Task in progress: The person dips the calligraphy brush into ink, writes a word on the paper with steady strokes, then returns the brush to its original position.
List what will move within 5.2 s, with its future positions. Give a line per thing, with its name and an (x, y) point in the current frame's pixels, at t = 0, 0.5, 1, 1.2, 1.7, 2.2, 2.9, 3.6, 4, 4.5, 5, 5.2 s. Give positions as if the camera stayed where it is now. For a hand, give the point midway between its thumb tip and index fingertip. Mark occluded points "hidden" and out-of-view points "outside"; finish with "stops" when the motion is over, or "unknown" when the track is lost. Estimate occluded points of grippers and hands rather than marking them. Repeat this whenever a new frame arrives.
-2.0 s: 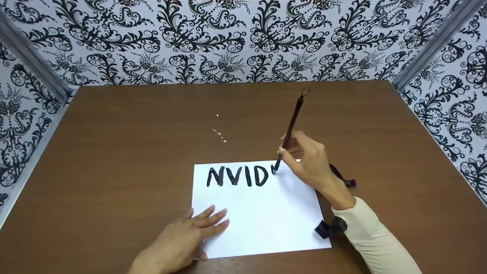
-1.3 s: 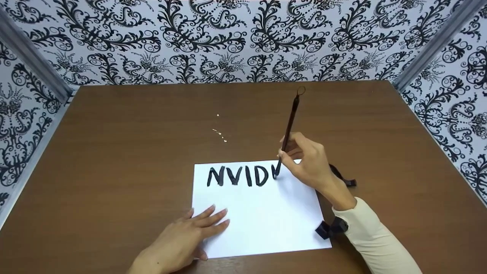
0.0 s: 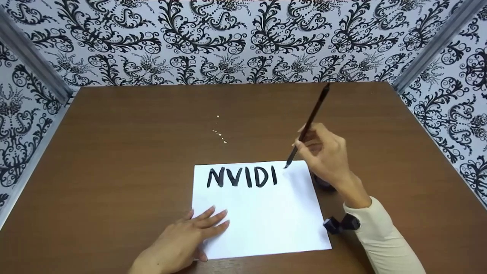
dark wooden calligraphy brush: (307, 126) (301, 129) (296, 134) (293, 136) (290, 138) (288, 140) (284, 145) (299, 136) (306, 130) (304, 130) stops
right hand: (299, 140) (295, 142) (291, 145) (289, 147) (287, 150) (285, 153) (282, 159) (292, 150) (297, 143) stops

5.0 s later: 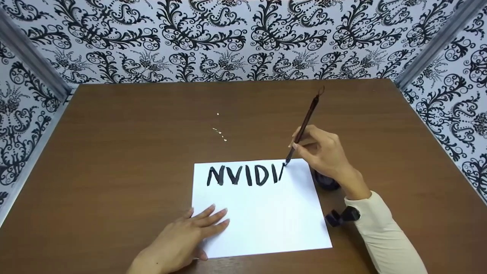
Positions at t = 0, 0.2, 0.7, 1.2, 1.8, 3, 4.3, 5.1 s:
dark wooden calligraphy brush: (303, 129) (303, 129) (303, 130) (302, 132) (300, 135) (303, 130) (303, 129) (345, 106)
right hand: (294, 143) (295, 144) (295, 144) (296, 146) (296, 150) (295, 145) (298, 143) (332, 120)

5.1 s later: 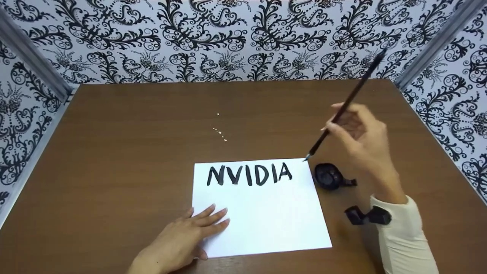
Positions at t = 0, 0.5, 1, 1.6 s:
dark wooden calligraphy brush: (345, 106) (354, 139) (344, 164) (343, 168)
right hand: (332, 120) (355, 133) (345, 157) (342, 161)

